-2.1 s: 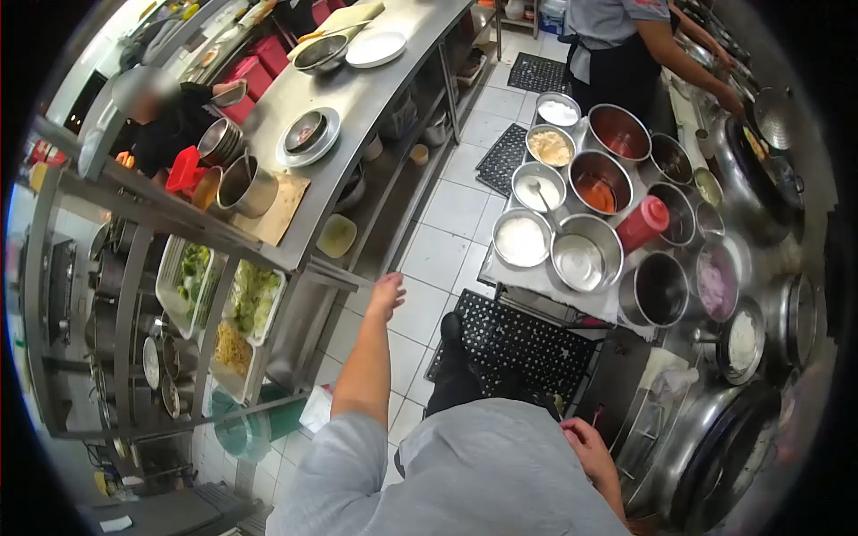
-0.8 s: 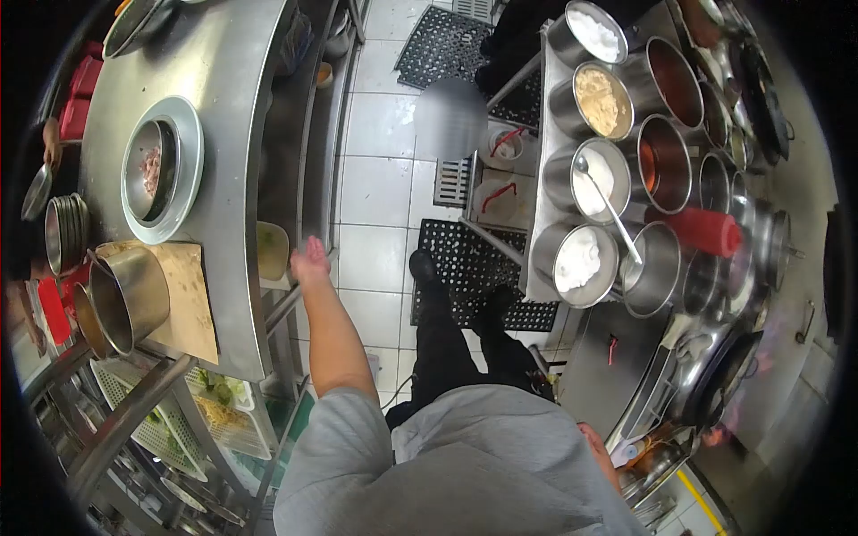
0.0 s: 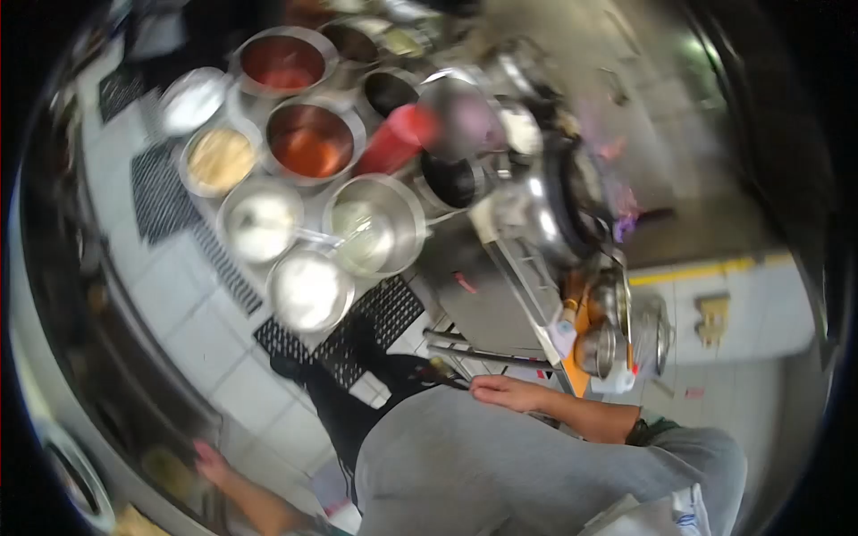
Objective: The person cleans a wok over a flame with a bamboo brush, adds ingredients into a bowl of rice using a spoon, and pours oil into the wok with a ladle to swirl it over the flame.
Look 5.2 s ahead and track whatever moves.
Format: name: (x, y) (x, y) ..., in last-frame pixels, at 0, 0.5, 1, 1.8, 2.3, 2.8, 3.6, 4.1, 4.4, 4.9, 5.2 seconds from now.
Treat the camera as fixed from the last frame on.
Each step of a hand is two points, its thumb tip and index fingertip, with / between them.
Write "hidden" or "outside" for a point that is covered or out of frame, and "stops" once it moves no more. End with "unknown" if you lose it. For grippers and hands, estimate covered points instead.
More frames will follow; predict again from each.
large black wok: (585, 192) (585, 192) (585, 192) (590, 192) (592, 191) (596, 192) (597, 193) (598, 193) (598, 193) (605, 195) (605, 195)
bamboo wok brush: (574, 295) (574, 295) (607, 301) (615, 215) (633, 225) (637, 215) (628, 249) (610, 226) (635, 199) (639, 186) (606, 207)
left hand: (195, 452)/(194, 442) (319, 406)/(316, 405) (603, 257)/(606, 244) (602, 240)/(595, 235) (598, 235)/(592, 229) stops
right hand: (477, 395)/(469, 395) (566, 322)/(570, 321) (611, 319)/(605, 311) (617, 232)/(616, 223) (627, 240)/(627, 232) (627, 235)/(629, 228) (636, 267)/(632, 253) (622, 247)/(616, 240) (627, 221)/(627, 222) (624, 207)/(632, 198) (608, 227)/(605, 209)

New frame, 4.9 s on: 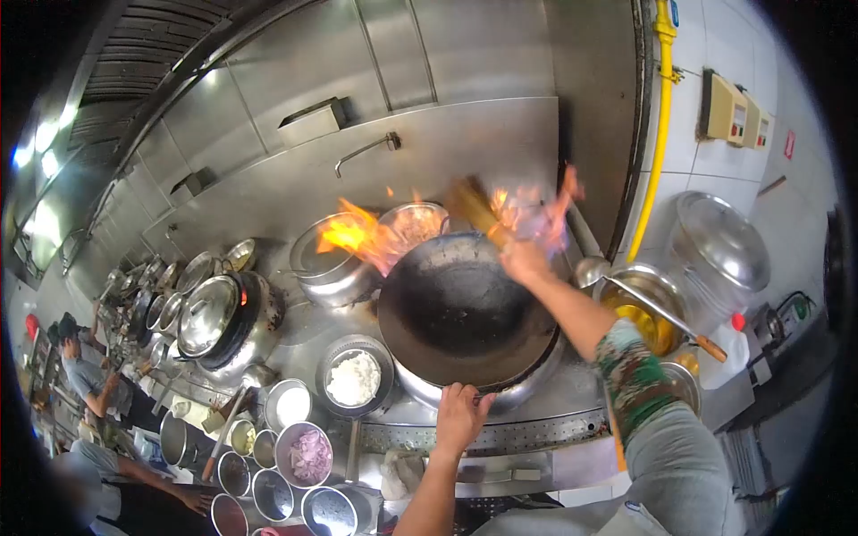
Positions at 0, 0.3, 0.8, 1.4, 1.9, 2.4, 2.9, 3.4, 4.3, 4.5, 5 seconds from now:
large black wok: (468, 310) (467, 310) (472, 312) (474, 315) (473, 307) (468, 313) (468, 313) (468, 313) (482, 297) (478, 297) (475, 294)
bamboo wok brush: (485, 220) (471, 345) (447, 357) (496, 331) (475, 352) (593, 354) (577, 402) (577, 411) stops
left hand: (492, 397)/(477, 398) (488, 395)/(474, 397) (488, 397)/(475, 397) (490, 400)/(477, 393) (498, 389)/(485, 390) (500, 510)/(492, 489) outside outside (466, 388)/(455, 386) (463, 388)/(452, 385) (460, 387)/(448, 384)
right hand: (507, 263)/(502, 236) (505, 342)/(484, 324) (491, 365)/(472, 342) (528, 328)/(510, 317) (522, 360)/(501, 336) (613, 436)/(628, 395) (551, 478)/(556, 462) outside/(558, 530) (606, 516)/(603, 516) (597, 510)/(593, 511) (597, 519)/(591, 523)

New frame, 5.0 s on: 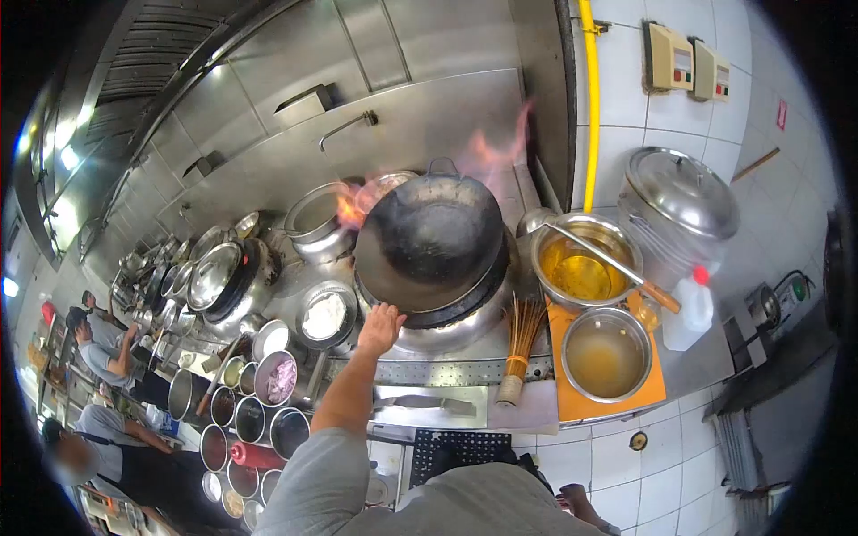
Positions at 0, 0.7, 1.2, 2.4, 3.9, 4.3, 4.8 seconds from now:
left hand: (404, 318)/(395, 315) (433, 322)/(420, 314) (468, 449)/(452, 433) (461, 414)/(464, 414) (466, 420)/(467, 418) (479, 453)/(482, 449) (416, 319)/(409, 313)
right hand: (563, 486)/(558, 490) (560, 481)/(555, 485) (584, 477)/(582, 480) (595, 461)/(597, 462) (593, 463)/(592, 466) (524, 419)/(527, 410) (510, 382)/(529, 353)

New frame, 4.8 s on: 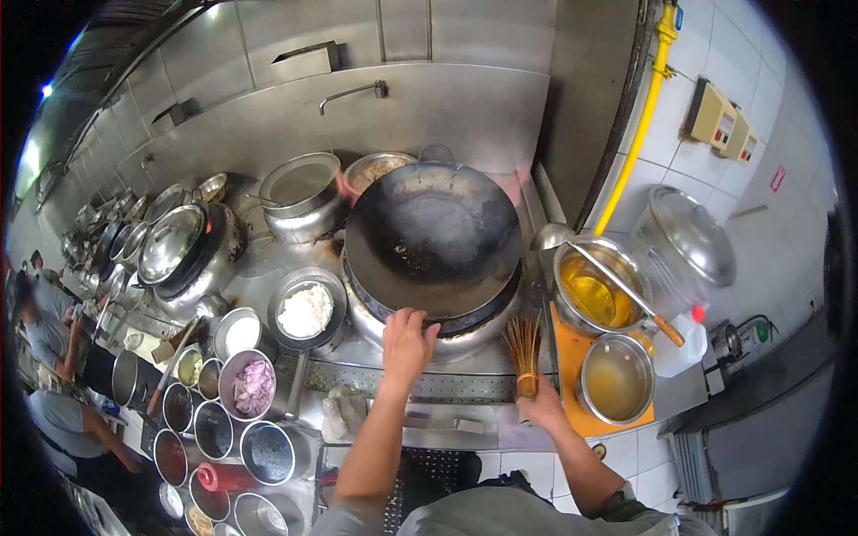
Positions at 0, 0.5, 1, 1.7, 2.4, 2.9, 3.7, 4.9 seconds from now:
bamboo wok brush: (526, 367) (511, 206) (478, 235) (471, 233) (425, 271) (449, 268) (435, 273) (434, 252)
left hand: (436, 332)/(427, 324) (466, 337)/(457, 323) (415, 418)/(409, 385) (377, 444)/(371, 424) (347, 478)/(337, 460) (334, 524)/(322, 513) (304, 503)/(298, 492) (312, 448)/(311, 432)
right hand: (523, 402)/(541, 372) (505, 239)/(519, 214) (484, 266)/(484, 242) (477, 263)/(473, 242) (445, 273)/(429, 263) (474, 259)/(450, 248) (460, 277)/(447, 257) (464, 275)/(459, 260)

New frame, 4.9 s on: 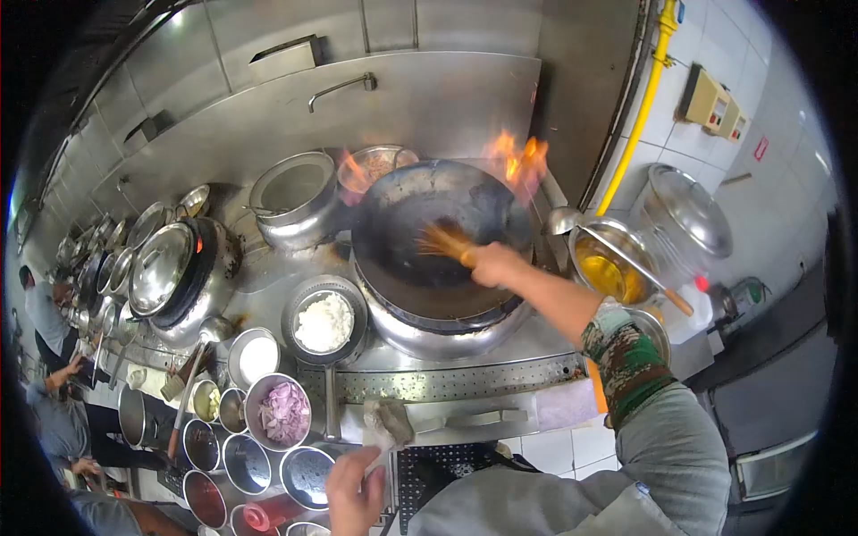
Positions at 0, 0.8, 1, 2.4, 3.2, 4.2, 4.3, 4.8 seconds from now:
large black wok: (441, 241) (447, 247) (460, 271) (471, 239) (447, 247) stops
bamboo wok brush: (456, 248) (549, 353) (562, 357) (562, 357) (433, 262) (410, 230) (397, 241) (450, 270)
left hand: (380, 473)/(378, 458) (501, 324)/(485, 327) (486, 351)/(469, 351) (480, 328)/(469, 327) (480, 325)/(471, 327) (419, 328)/(407, 327) stops
right hand: (491, 270)/(482, 254) (557, 386)/(566, 361) (607, 339)/(611, 315) (549, 396)/(566, 365) (472, 273)/(463, 250) (441, 263)/(434, 234) (438, 272)/(428, 244) (485, 265)/(469, 253)

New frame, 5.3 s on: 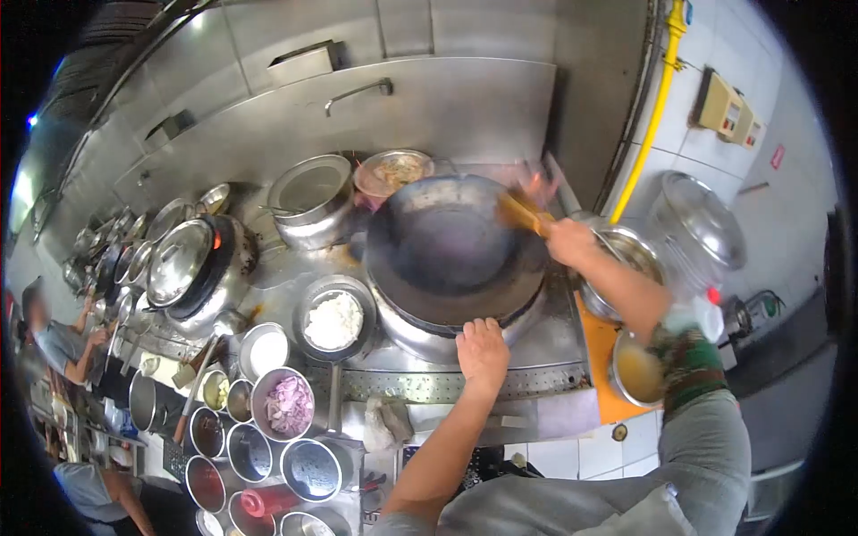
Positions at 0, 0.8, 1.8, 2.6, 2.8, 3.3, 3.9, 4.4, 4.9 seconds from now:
large black wok: (457, 252) (463, 256) (478, 260) (458, 263) (458, 263) (461, 270) (462, 263) stops
bamboo wok brush: (530, 217) (548, 362) (552, 373) stops
steel ladle with wooden handle: (610, 248) (610, 248) (652, 316) (636, 301) (575, 284) (527, 243) (586, 271) (650, 325) (649, 322)
left hand: (499, 332)/(489, 331) (494, 340)/(484, 340) (488, 340)/(483, 333) (451, 412)/(443, 391) (492, 344)/(483, 329) (492, 352)/(483, 351) (489, 336)/(482, 333) (483, 377)/(474, 353) (389, 464)/(386, 449)
right hand: (543, 253)/(536, 234) (554, 404)/(567, 383) (656, 353)/(659, 332) (664, 310)/(663, 314) (601, 295)/(596, 299) (544, 272)/(536, 262) (613, 320)/(603, 297) (647, 355)/(645, 337) (670, 342)/(659, 339)

